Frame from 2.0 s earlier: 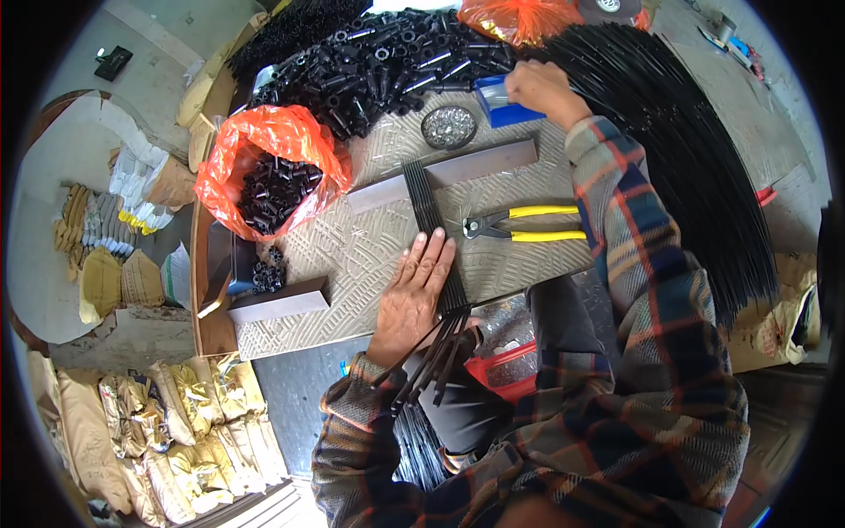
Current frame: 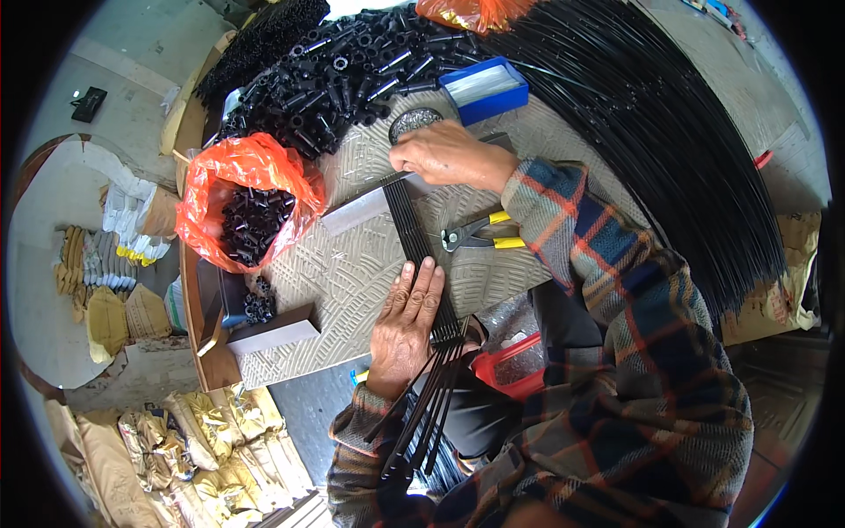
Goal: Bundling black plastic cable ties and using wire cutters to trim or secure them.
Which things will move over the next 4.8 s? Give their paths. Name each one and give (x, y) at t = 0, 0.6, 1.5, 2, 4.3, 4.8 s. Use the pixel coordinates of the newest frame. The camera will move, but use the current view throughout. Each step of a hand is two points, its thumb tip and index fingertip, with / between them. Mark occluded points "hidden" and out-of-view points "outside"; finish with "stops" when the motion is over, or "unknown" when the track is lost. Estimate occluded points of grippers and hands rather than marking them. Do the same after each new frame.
bundle of thin black rods: hidden (436, 285) (420, 367) (419, 384) (635, 436) (453, 319)
thin metal wire: (396, 180) (390, 175) (372, 276) (380, 301) hidden hidden
right hand: (408, 164)/(409, 164) (434, 99)/(435, 101) (498, 377)/(505, 375) (490, 348)/(447, 377) unknown

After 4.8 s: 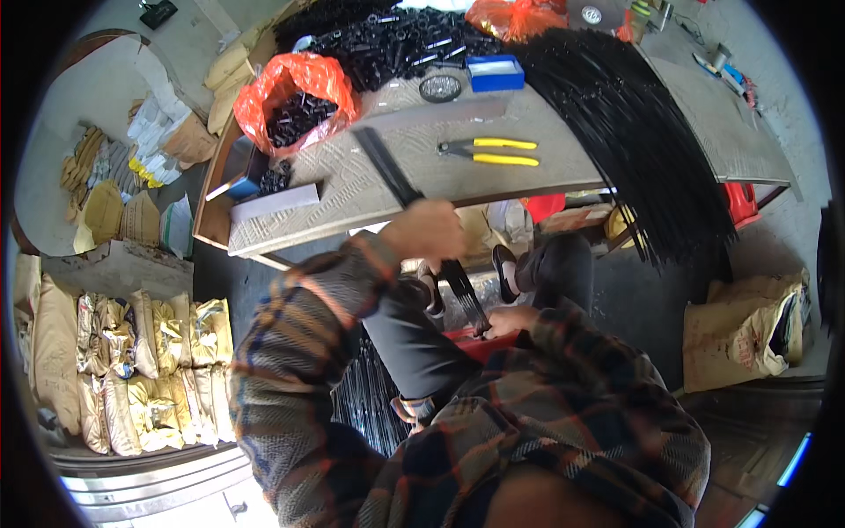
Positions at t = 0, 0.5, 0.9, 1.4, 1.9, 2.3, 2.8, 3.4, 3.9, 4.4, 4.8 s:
bundle of thin black rods: (429, 235) (453, 277) (455, 297) (463, 324) (472, 319) (451, 307) (447, 310) (451, 313) (484, 334) (492, 345) (488, 339)
long black plastic sleeve: hidden hidden hidden hidden hidden hidden (395, 54) (361, 93) (461, 182) (467, 211) (470, 215)
small black plastic hub: hidden hidden hidden hidden hidden hidden hidden (348, 125) (443, 222) (453, 253) (452, 257)
thin metal wire: hidden hidden (468, 266) (432, 242) (435, 239) (406, 246) (410, 243) (437, 241) (464, 240) (479, 254) (479, 256)
left hand: (438, 262)/(438, 242) (474, 316)/(477, 309) (436, 279)/(466, 278) (434, 258)/(445, 247) (450, 254)/(457, 245) (433, 251)/(441, 248) (431, 252)/(440, 246) (421, 246)/(437, 243) (443, 258)/(458, 252) (468, 277)/(459, 264) (464, 279)/(453, 268)
right hand: (498, 341)/(491, 335) (467, 316)/(464, 312) (479, 271)/(460, 261) (448, 234)/(449, 225) (438, 95)/(438, 90) (405, 70)/(404, 67) (390, 69)/(393, 61) (341, 121)/(346, 117) (436, 213)/(429, 207) (443, 245)/(438, 237) (444, 255)/(439, 241)

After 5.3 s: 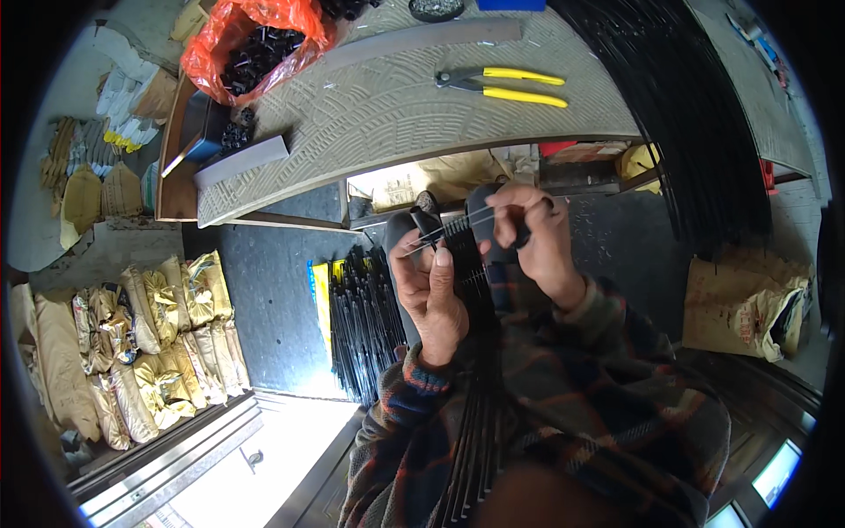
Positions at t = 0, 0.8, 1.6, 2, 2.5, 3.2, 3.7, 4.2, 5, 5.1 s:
bundle of thin black rods: (483, 330) (478, 321) (484, 322) (482, 320) (480, 319) (467, 335) (464, 329) (470, 329) (467, 323) (464, 324)
long black plastic sleeve: (520, 230) (486, 239) (475, 254) (476, 255) (463, 255) (416, 194) (410, 200) (409, 216) (386, 223) (378, 229)
small black plastic hub: (426, 224) (414, 231) (403, 237) (398, 242) (400, 245) (433, 233) hidden hidden hidden hidden
thin metal wire: (456, 222) (443, 227) (445, 228) (443, 230) (429, 238) (460, 230) (452, 230) (433, 243) (432, 234) (427, 235)
left hand: (445, 254)/(425, 233) (432, 261)/(410, 241) (415, 263)/(409, 244) (412, 266)/(403, 252) (408, 272)/(414, 248) (439, 252)/(430, 229) (434, 254)/(425, 223) (434, 255)/(421, 227) (399, 266)/(410, 234) (394, 270)/(408, 235)
right hand: (524, 188)/(494, 197) (447, 263)/(450, 253) (438, 274)/(439, 255) (437, 275)/(438, 259) (431, 278)/(431, 261) (413, 221)/(379, 174) (418, 218)/(369, 171) (418, 227)/(371, 190) (427, 264)/(435, 215) (426, 265)/(428, 245)

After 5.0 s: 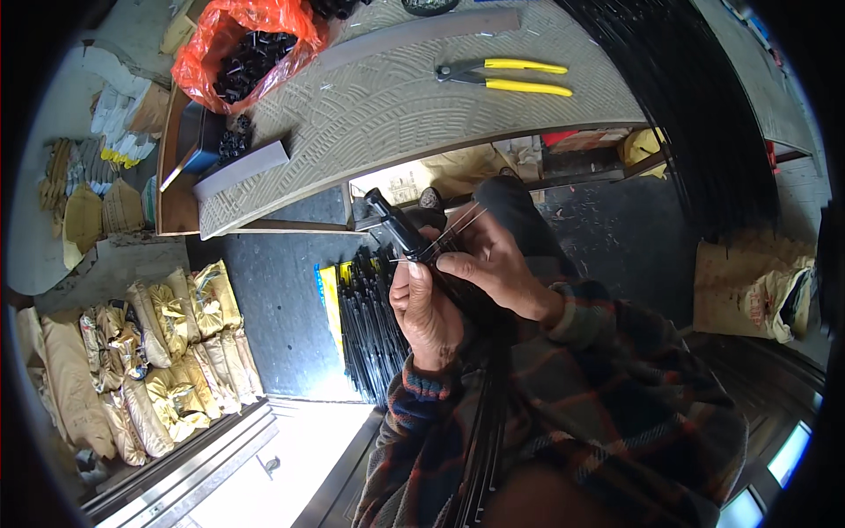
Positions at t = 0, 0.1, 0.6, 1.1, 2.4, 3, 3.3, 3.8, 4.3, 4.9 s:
bundle of thin black rods: (486, 323) (483, 324) (483, 318) (488, 314) (410, 282) (401, 304) (394, 307) (392, 311) stops
long black plastic sleeve: (397, 224) (390, 230) (382, 231) (385, 243) (358, 238) (333, 266) (334, 278) (329, 287) (324, 293) (326, 295)
thin metal wire: (446, 234) (441, 235) (437, 237) (433, 235) (419, 250) (390, 266) (391, 274) (383, 282) (382, 278) (372, 285)
left hand: (414, 268)/(422, 234) (409, 272)/(421, 235) (402, 276)/(413, 233) (400, 285)/(416, 241) (382, 264)/(373, 241) (371, 285)/(356, 254) (367, 299)/(351, 266) (366, 304)/(354, 283) (367, 307)/(352, 290) (352, 319)/(351, 278)
right hand: (443, 265)/(448, 214) (442, 266)/(442, 245) (435, 271)/(427, 258) (433, 276)/(424, 267) (409, 269)/(414, 249) (387, 291)/(395, 265) (389, 306)/(392, 279) stops

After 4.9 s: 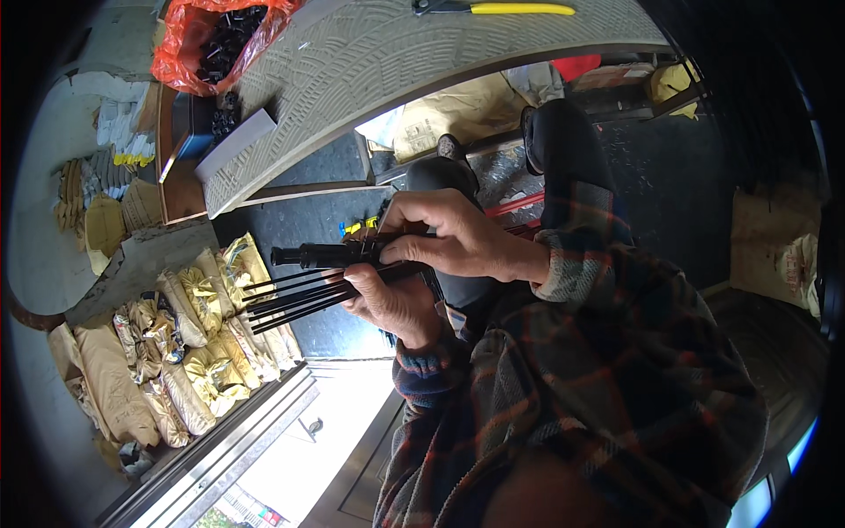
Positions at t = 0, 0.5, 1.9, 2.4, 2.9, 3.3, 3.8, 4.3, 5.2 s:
bundle of thin black rods: (385, 272) (393, 269) (385, 284) (396, 288) (395, 255) (402, 229) (398, 251) (400, 250) (426, 292)
yellow-handled wire cutters: (481, 5) (481, 5) (481, 5) (481, 5) (481, 5) outside (484, 15) (503, 169) (560, 239)
long black plastic sleeve: (317, 256) (327, 252) (341, 286) (348, 288) (358, 251) (407, 215) (406, 240) (408, 240) (437, 283)
thin metal wire: (367, 240) (375, 237) (400, 269) (394, 263) (399, 228) (449, 214) (436, 233) (436, 241) hidden
left hand: (344, 280)/(347, 235) (351, 273)/(356, 233) (362, 310)/(388, 252) (363, 316)/(390, 260) (408, 228)/(382, 213) (456, 206)/(444, 208) (442, 233)/(425, 237) (451, 234)/(431, 226) (484, 283)/(443, 239)
right hand: (390, 258)/(384, 236) (394, 260)/(392, 241) (406, 282)/(414, 256) (405, 276)/(401, 242) (430, 231)/(411, 211) (492, 4)/outside (493, 24)/(508, 7) (509, 136)/(443, 133) (595, 268)/(569, 243)

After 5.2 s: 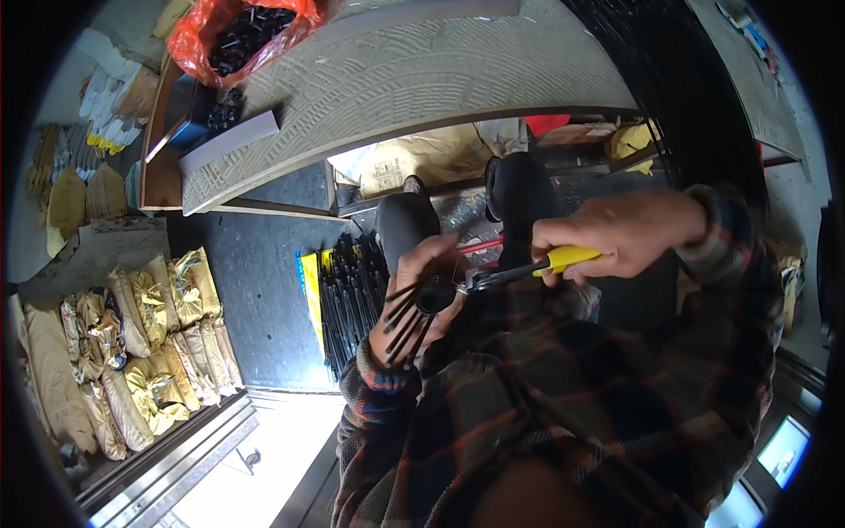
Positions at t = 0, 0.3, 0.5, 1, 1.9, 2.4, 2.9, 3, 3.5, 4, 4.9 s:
bundle of thin black rods: (422, 304) (422, 323) (429, 328) (425, 320) (402, 281) (371, 291) (366, 290) (366, 288) (375, 298) (393, 306) (359, 271)
yellow-handled wire cutters: (541, 265) (529, 287) (542, 302) (544, 290) (500, 233) (451, 221) (459, 216) (464, 220) (485, 254) (512, 281) (465, 227)
long black plastic sleeve: (434, 296) (425, 324) (437, 326) (439, 313) (402, 271) (363, 281) (348, 282) (352, 279) (369, 292) (401, 295) (351, 255)
thin metal wire: hidden hidden hidden hidden (435, 258) (413, 266) (394, 268) hidden hidden hidden hidden
left hand: (477, 298)/(444, 256) (484, 350)/(475, 277) (484, 356)/(481, 283) (483, 348)/(484, 270) (476, 304)/(410, 197) (422, 256)/(365, 219) (411, 264)/(360, 214) (414, 263)/(363, 204) (447, 294)/(384, 201) (452, 319)/(442, 250) (407, 274)/(398, 222)
right hand: (572, 288)/(550, 268) (567, 323)/(532, 248) (576, 311)/(541, 269) (595, 320)/(546, 292) (499, 276)/(491, 254) (424, 281)/(431, 244) (475, 217)/(466, 192) (494, 204)/(463, 182) (515, 257)/(494, 235) (551, 303)/(512, 253) (505, 225)/(487, 206)

